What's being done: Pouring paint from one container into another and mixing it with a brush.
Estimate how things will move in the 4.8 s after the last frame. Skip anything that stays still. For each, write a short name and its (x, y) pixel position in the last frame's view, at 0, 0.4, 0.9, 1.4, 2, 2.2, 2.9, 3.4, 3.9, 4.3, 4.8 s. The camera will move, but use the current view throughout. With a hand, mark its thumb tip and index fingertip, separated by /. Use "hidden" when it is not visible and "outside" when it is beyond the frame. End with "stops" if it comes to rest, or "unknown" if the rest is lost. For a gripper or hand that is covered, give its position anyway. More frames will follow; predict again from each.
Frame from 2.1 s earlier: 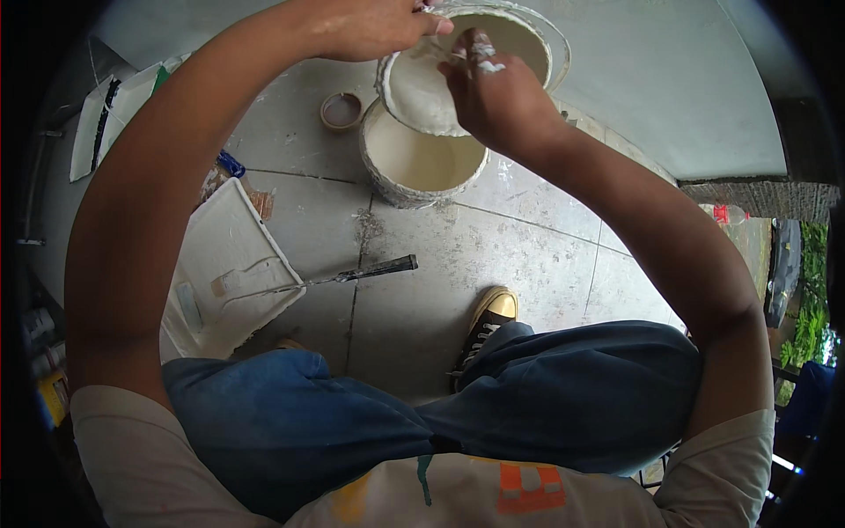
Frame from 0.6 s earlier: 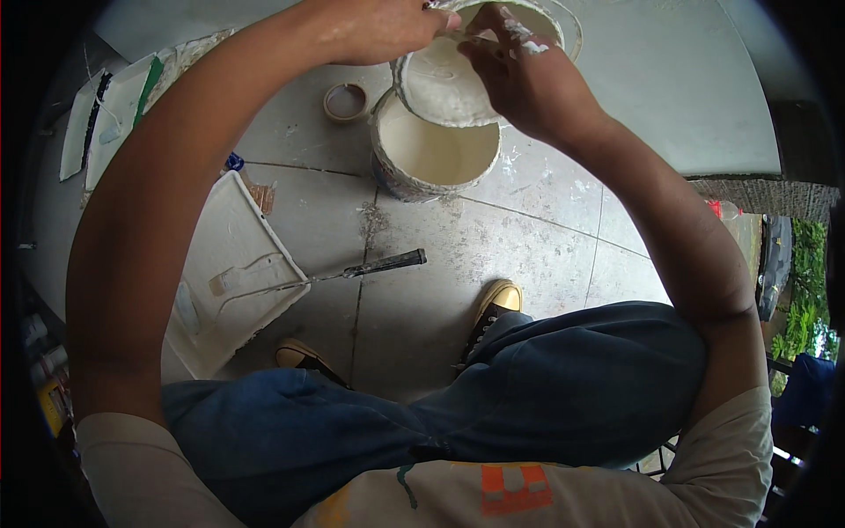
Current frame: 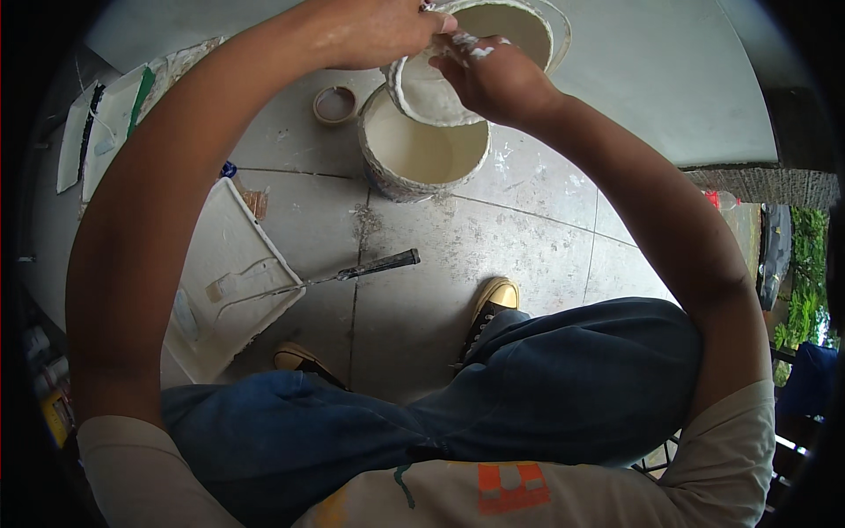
white paint bucket with wire handle: (469, 55) (472, 62) (443, 63) (446, 49) (444, 52) (429, 50) (441, 71) (438, 60) (448, 48) (463, 53) (457, 49)
paintbrush: (438, 44) (483, 42) (452, 39) (424, 50) (407, 48) (424, 23) hidden hidden (425, 8) (447, 18) (448, 15)
left hand: (442, 18)/(414, 10) (455, 18)/outside (428, 11)/outside (406, 12)/(381, 6) (402, 10)/(382, 6) (412, 3)/outside (424, 6)/(407, 2) (418, 1)/outside (421, 3)/outside (437, 11)/(412, 1) (432, 11)/(406, 3)
right hand: (440, 70)/(438, 44) (492, 62)/(490, 36) (466, 61)/(473, 46) (430, 49)/(428, 51) (420, 50)/(415, 55) (451, 32)/(460, 48) (455, 35)/(451, 41) (450, 27)/(441, 35) (444, 32)/(457, 34) (477, 55)/(484, 48) (451, 59)/(450, 52)

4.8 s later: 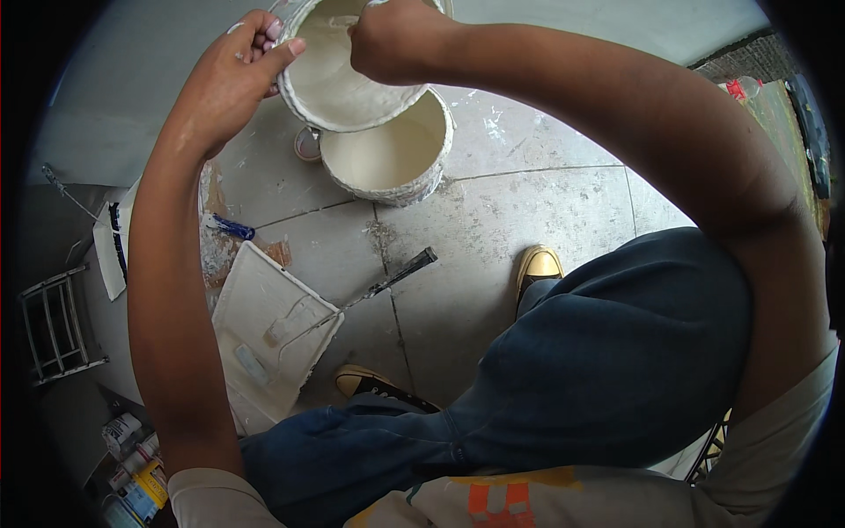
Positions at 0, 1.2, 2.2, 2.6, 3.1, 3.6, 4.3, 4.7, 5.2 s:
white paint bucket with wire handle: (357, 53) (361, 62) (353, 65) (360, 60) (356, 60) (353, 59) (351, 71) (354, 75) (353, 66)
paintbrush: (347, 22) (326, 37) (342, 48) (355, 58) (350, 58) (354, 36) (363, 44) (369, 44) (360, 39)
right hand: (372, 59)/(373, 51) (345, 59)/(343, 59) (377, 58)/(377, 63) (377, 55)/(382, 61) (364, 55)/(372, 59) (368, 45)/(375, 48) (405, 49)/(410, 37) (425, 55)/(423, 43) (402, 53)/(404, 43)

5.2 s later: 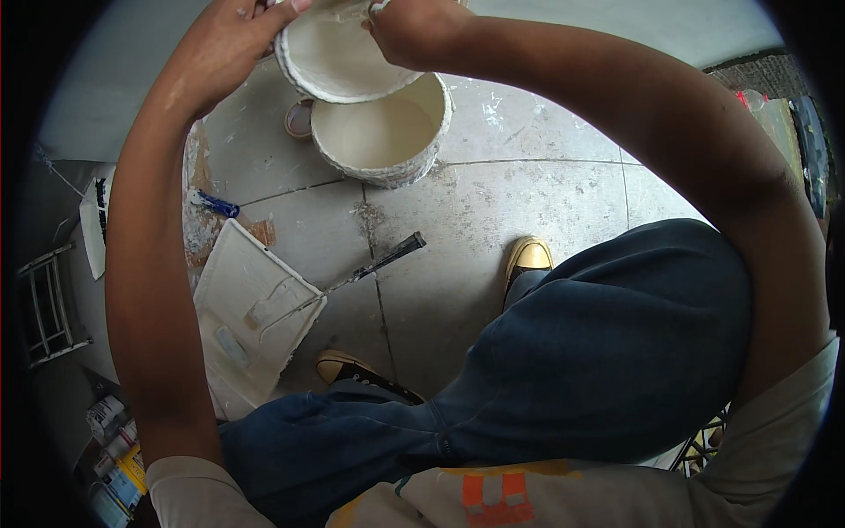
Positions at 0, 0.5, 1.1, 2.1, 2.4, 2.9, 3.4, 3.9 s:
white paint bucket with wire handle: (359, 34) (364, 35) (395, 42) (362, 111) (371, 114) (369, 95) (375, 108) (415, 87)
paintbrush: (368, 11) (371, 3) (379, 32) hidden hidden (435, 75) (433, 91) (431, 105)
left hand: outside/(282, 8) outside/(297, 4) (357, 19)/(329, 7) (334, 50)/(310, 32) (339, 38)/(315, 24) (340, 29)/(317, 21) (360, 27)/(338, 15) (353, 72)/(343, 44)
right hand: (410, 28)/(413, 19) (414, 28)/(414, 24) (404, 53)/(406, 48) (434, 87)/(427, 75) (459, 63)/(462, 49) (503, 98)/(510, 78) (449, 58)/(455, 46) (491, 124)/(473, 96)

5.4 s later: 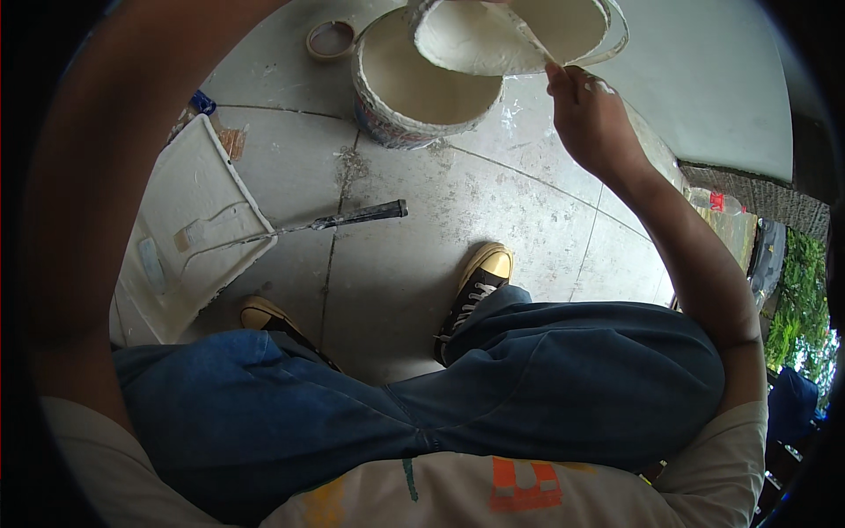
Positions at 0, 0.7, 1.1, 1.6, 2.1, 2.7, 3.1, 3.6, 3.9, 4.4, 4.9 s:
white paint bucket with wire handle: (508, 24) (500, 20) (500, 19) (492, 8) (506, 3) (502, 1) (496, 2) (496, 3) (496, 6) (496, 11) (483, 1)
paintbrush: (533, 41) (500, 121) (508, 121) (508, 124) (560, 130) (505, 91) (518, 72) outside outside (517, 20) outside
left hand: outside outside outside outside outside outside (391, 2)/outside outside outside outside outside
right hand: (556, 68)/(558, 85) (542, 166)/(549, 156) (556, 155)/(558, 142) (557, 155)/(567, 146) (604, 157)/(607, 147) (576, 112)/(529, 83) (591, 99)/(574, 73) (515, 19)/(516, 36) (471, 5)/(479, 10) (542, 60)/(539, 46) (466, 24)/(464, 7)

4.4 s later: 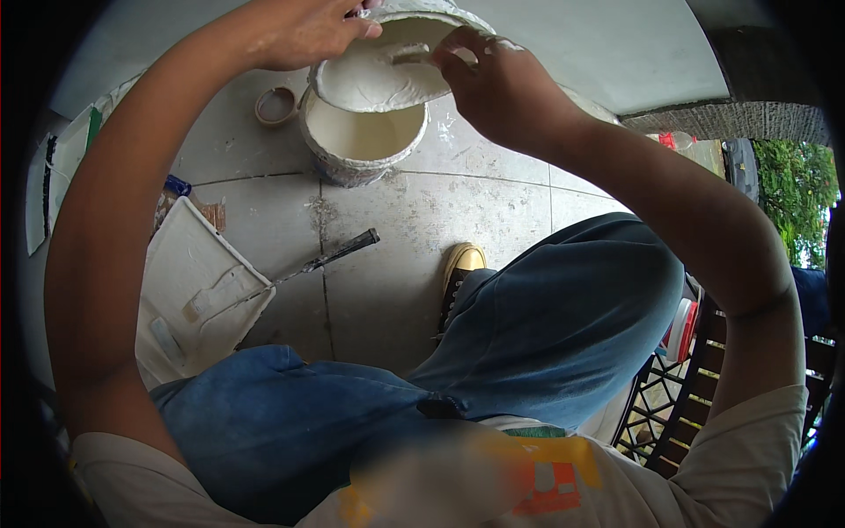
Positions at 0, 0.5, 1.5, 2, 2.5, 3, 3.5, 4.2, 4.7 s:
white paint bucket with wire handle: (399, 55) (386, 51) (385, 45) (386, 44) (388, 44) (388, 43) (385, 47) (394, 58) (402, 51)
paintbrush: (420, 54) (366, 51) (349, 60) (354, 81) (362, 42) (375, 36) (405, 52) (405, 83) (425, 49)
left hand: (366, 28)/(357, 5) (360, 23)/outside (334, 26)/(322, 9) (341, 24)/(325, 9) (344, 25)/(327, 9) (346, 27)/(327, 9) (356, 26)/(339, 9) (373, 33)/(361, 11) (387, 41)/(382, 20)
right hand: (447, 81)/(444, 68) (382, 70)/(378, 54) (372, 91)/(369, 73) (384, 116)/(384, 83) (362, 62)/(372, 41) (378, 51)/(389, 57) (409, 46)/(419, 49) (424, 80)/(445, 77) (424, 60)/(437, 66)

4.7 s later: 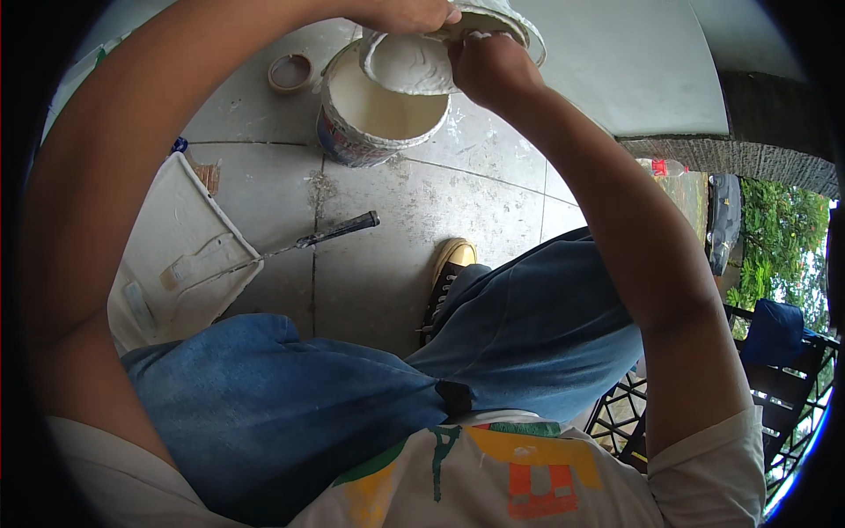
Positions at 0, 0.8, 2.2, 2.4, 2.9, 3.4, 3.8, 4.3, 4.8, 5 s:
white paint bucket with wire handle: (442, 37) (451, 33) (441, 36) (446, 36) (443, 33) (436, 32) (433, 33) (432, 28) (433, 20) (426, 18)
paintbrush: (453, 41) (452, 96) (444, 96) (413, 103) (442, 89) (433, 130) (443, 128) (453, 133) (482, 138) (501, 131)
left hand: (432, 23)/(428, 3) (448, 34)/(448, 1) (436, 48)/(442, 8) (415, 48)/(430, 13) (429, 41)/outside (425, 40)/(422, 4) (433, 34)/outside (423, 36)/(411, 5) (401, 55)/(404, 35) (395, 51)/(378, 36)
right hand: (451, 51)/(460, 60) (468, 125)/(482, 145) (463, 143)/(462, 118) (441, 149)/(453, 137) (495, 112)/(519, 122) (468, 140)/(492, 149) (465, 133)/(480, 133) (486, 139)/(502, 140) (504, 141)/(521, 138) (536, 140)/(542, 138)

